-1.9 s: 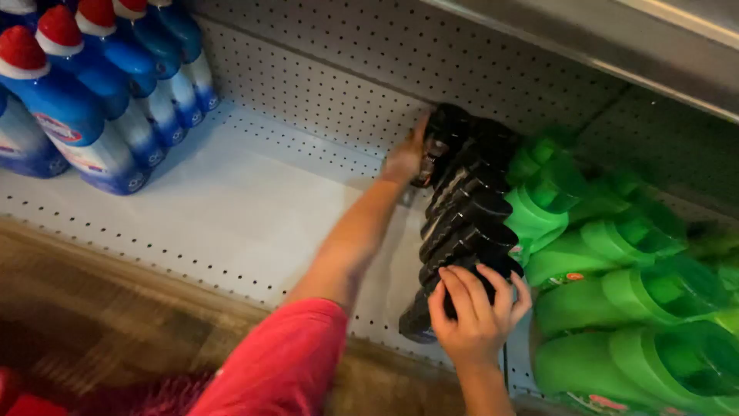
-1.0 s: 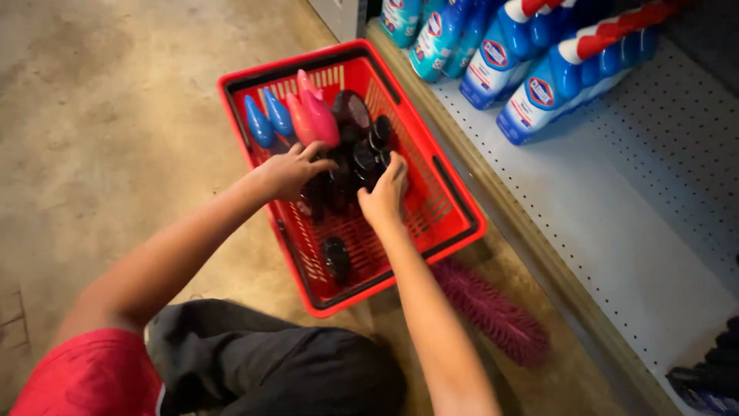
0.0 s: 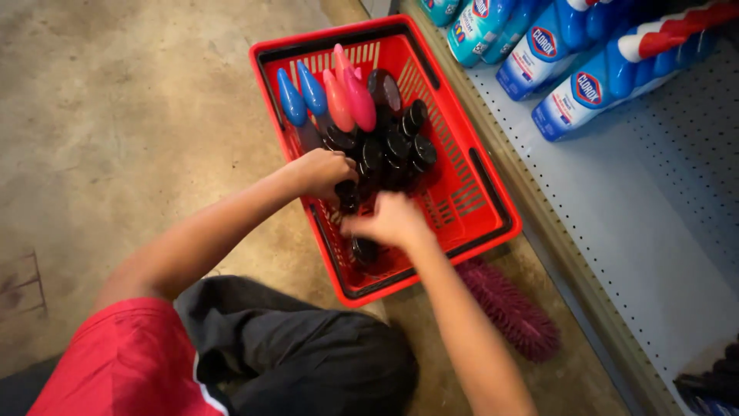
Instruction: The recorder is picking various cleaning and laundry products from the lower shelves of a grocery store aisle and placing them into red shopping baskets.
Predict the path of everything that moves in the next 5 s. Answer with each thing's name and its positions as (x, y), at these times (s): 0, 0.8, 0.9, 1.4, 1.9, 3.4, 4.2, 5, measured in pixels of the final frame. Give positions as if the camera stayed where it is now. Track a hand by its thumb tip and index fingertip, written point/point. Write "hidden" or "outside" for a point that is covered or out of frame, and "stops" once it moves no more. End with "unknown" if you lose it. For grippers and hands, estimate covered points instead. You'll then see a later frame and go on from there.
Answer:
black bottle: (365, 248) (645, 213) (734, 239) outside outside outside hidden hidden
black bottle: (344, 196) (549, 251) (612, 262) outside outside outside stops
pair of black bottles: (398, 159) (398, 159) (398, 159) (398, 159) (398, 159) (398, 159) (398, 159) (375, 150)
left hand: (332, 206)/(355, 183) (513, 260)/(592, 236) (578, 270)/(665, 253) (738, 334)/outside outside (658, 314)/(727, 306) (418, 197)/(453, 166) (357, 156)/(359, 149)
right hand: (350, 216)/(380, 212) (599, 208)/(646, 189) (678, 228)/(731, 213) outside outside outside (471, 209)/(505, 174) (346, 169)/(378, 129)

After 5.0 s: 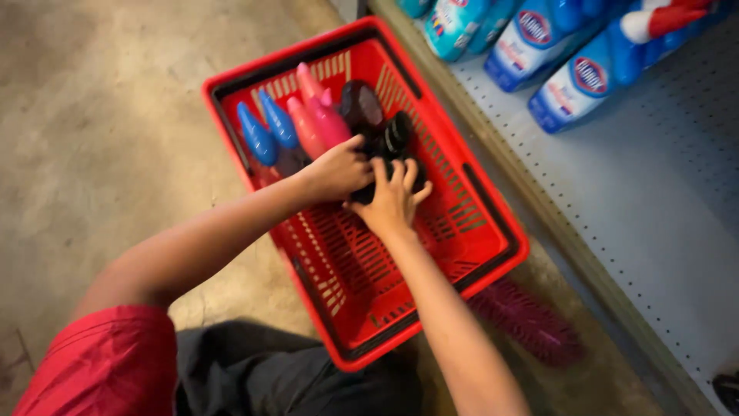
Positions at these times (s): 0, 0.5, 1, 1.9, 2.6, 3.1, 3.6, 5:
pair of black bottles: (375, 183) (372, 188) (387, 219) outside outside outside outside outside
left hand: (356, 187)/(357, 179) (348, 200)/(362, 190) (348, 224)/(378, 171) (719, 359)/outside (731, 323)/outside outside (646, 316)/(707, 284) (330, 190)/(334, 184)
right hand: (347, 206)/(375, 160) (347, 218)/(364, 188) (370, 229)/(401, 210) outside outside outside outside (392, 231)/(404, 205)

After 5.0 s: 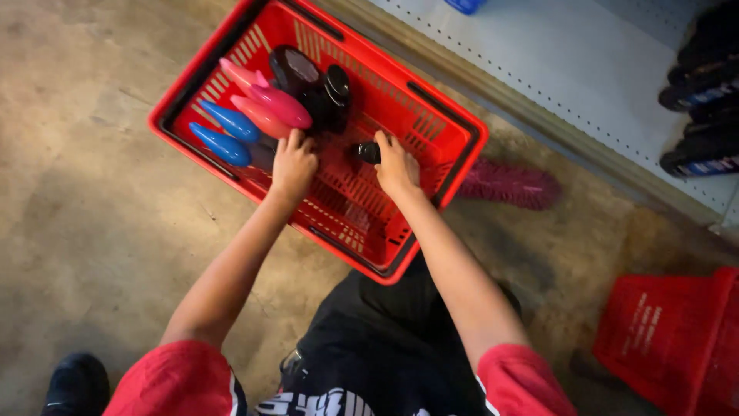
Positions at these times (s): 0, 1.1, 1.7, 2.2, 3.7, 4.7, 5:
black bottle with blue label: (365, 153) (436, 190) (500, 198) (475, 204) (484, 186) (576, 172) (634, 156)
maroon microfiber duster: (508, 184) (508, 184) (526, 199) (518, 220) (531, 218) (483, 214) (483, 214)
left hand: (310, 157)/(311, 151) (432, 215)/(431, 178) (515, 219)/(512, 191) (501, 204)/(491, 180) (495, 193)/(489, 172) (585, 197)/(587, 159) (636, 177)/(647, 137)
right hand: (378, 166)/(378, 140) (454, 207)/(481, 171) (480, 200)/(502, 188) (518, 281)/(542, 264) (510, 270)/(518, 249) (543, 187)/(598, 176) (598, 164)/(641, 164)

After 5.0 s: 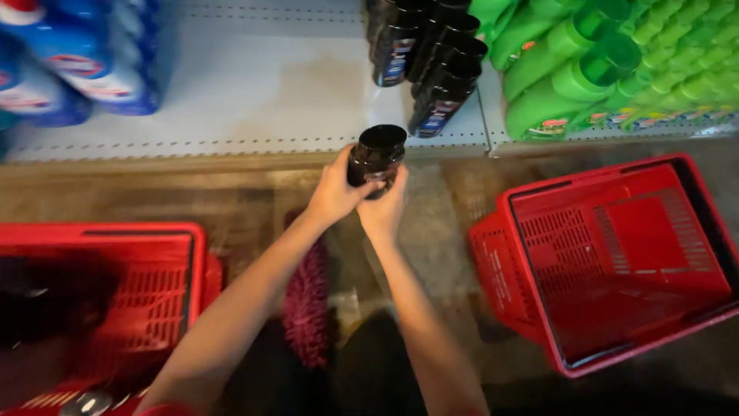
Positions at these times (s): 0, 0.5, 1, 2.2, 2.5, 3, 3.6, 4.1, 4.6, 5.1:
black bottle with blue label: (376, 161) (392, 81) (404, 71) (405, 56) (405, 52) (405, 52) (405, 52) (405, 52) (405, 52) hidden
black bottle: (92, 401) hidden hidden (124, 362) (146, 337) (137, 249) (386, 92) (398, 83) stops
left hand: (380, 184)/(363, 145) (385, 99)/(371, 51) (388, 85)/(375, 55) (84, 380)/(65, 351) (131, 364)/(121, 344) (120, 286)/(78, 238) (388, 104)/(380, 60) (405, 89)/(393, 40) (410, 84)/(394, 31) (327, 148)/(318, 96)
right hand: (356, 184)/(387, 163) (369, 91)/(408, 73) (409, 81)/(425, 74) (117, 384)/(115, 328) (138, 361)/(135, 334) (117, 279)/(129, 232) (392, 96)/(404, 57) (437, 97)/(506, 72) (422, 89)/(480, 55) (324, 146)/(372, 92)

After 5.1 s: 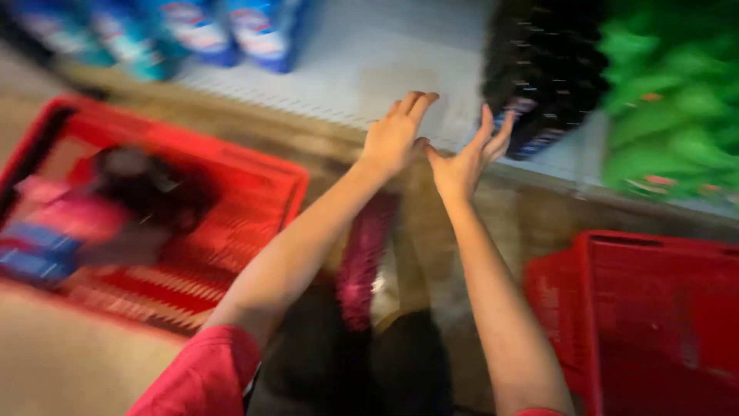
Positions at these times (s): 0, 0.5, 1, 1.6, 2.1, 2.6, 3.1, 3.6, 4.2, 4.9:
black bottle: (160, 170) (160, 170) (170, 163) (192, 173) (400, 86) (510, 88) (516, 90) (548, 90) (548, 90) (508, 105)
black bottle with brownish label: hidden hidden (167, 178) (190, 193) (379, 130) (483, 113) (493, 121) (535, 132) (522, 135) (511, 137)
left hand: (424, 146)/(434, 97) (175, 205)/(168, 180) (192, 192)/(184, 182) (189, 202)/(186, 183) (390, 136)/(376, 95) (488, 127)/(478, 90) (500, 133)/(485, 101) (547, 137)/(525, 101) (542, 138)/(530, 102) (495, 88)/(484, 69)
right hand: (421, 144)/(486, 106) (196, 207)/(183, 164) (182, 181)/(167, 166) (208, 180)/(197, 136) (397, 99)/(411, 46) (507, 106)/(504, 66) (507, 112)/(503, 75) (528, 162)/(549, 142) (495, 153)/(523, 140) (491, 153)/(570, 119)

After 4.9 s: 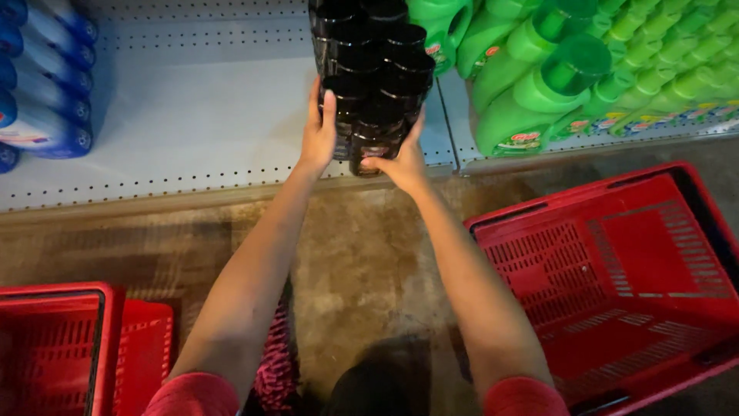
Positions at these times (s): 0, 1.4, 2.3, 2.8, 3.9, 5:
black bottle: (344, 113) (363, 112) hidden hidden hidden hidden
black bottle with brownish label: (376, 139) (403, 144) stops
dark spray bottle with bright pink trigger: outside outside outside outside (20, 368) (111, 274)
left hand: (329, 96)/(319, 75) (313, 122)/(324, 106) outside outside outside (82, 293)/(66, 261)
right hand: (363, 162)/(426, 101) (391, 159)/(457, 99) outside outside outside (95, 317)/(100, 258)

